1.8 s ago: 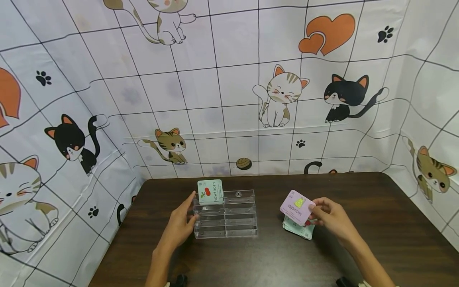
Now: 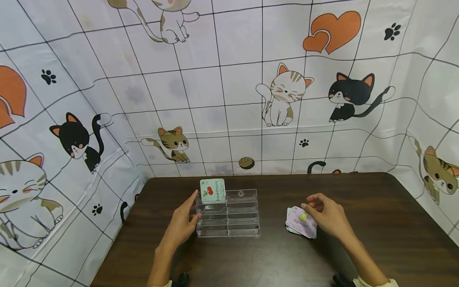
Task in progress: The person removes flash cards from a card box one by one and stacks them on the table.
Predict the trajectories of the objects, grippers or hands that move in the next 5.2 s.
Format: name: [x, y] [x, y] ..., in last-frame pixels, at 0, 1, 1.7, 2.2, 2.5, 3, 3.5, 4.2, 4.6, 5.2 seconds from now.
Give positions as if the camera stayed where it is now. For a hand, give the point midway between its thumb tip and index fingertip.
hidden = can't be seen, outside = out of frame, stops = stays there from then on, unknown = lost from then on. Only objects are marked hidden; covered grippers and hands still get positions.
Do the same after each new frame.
right hand: [306, 204] [283, 191] [270, 189] [260, 187] [253, 186] [247, 185] [241, 186] [232, 187] [228, 185] [226, 184]

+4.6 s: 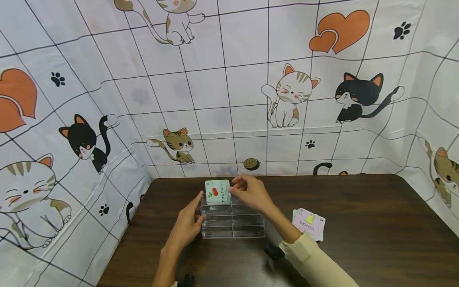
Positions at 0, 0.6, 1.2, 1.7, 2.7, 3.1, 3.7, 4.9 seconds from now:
green hawthorn flash card: [218, 192] [218, 192] [218, 190] [218, 187] [226, 182] [232, 182] [242, 185] [271, 194]
right hand: [233, 187] [231, 185] [231, 184] [231, 181] [239, 177] [245, 177] [256, 181] [286, 190]

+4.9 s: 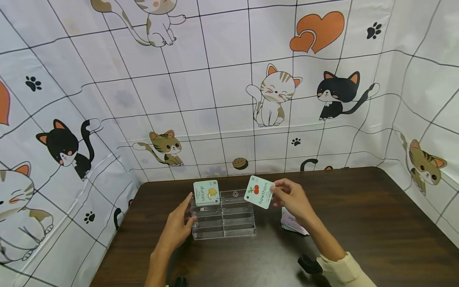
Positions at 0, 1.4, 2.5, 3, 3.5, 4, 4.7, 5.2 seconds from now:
green hawthorn flash card: [259, 192] [285, 203] [298, 213] [299, 215] stops
right hand: [273, 187] [299, 199] [313, 208] [313, 210] [313, 211] [305, 202] [279, 189] [271, 187]

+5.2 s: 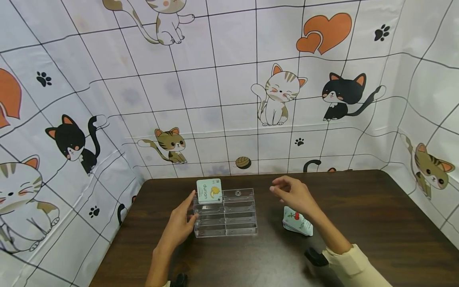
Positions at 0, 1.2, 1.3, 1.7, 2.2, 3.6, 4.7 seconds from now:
right hand: [274, 187] [254, 185] [253, 185] [248, 184] [240, 184] [228, 182] [221, 181]

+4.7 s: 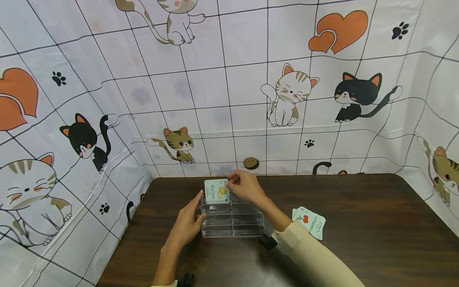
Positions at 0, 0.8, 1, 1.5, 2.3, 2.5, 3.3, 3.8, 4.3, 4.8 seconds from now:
green durian flash card: [217, 191] [217, 191] [218, 190] [219, 186] [227, 181] [230, 180] [249, 183] [257, 185] [268, 189] [280, 194]
right hand: [229, 182] [228, 182] [229, 182] [230, 179] [238, 175] [244, 173] [263, 176] [272, 179] [284, 183] [295, 188]

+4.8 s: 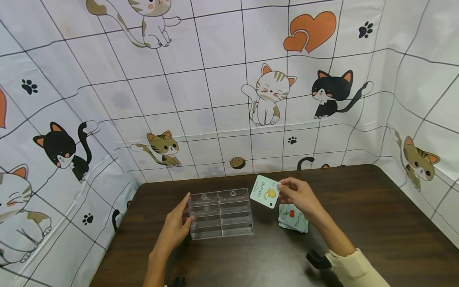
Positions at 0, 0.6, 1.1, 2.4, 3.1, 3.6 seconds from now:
green durian flash card: [265, 191] [278, 194] [284, 197] [297, 211] [295, 212] [294, 215]
right hand: [279, 185] [292, 188] [298, 192] [310, 206] stops

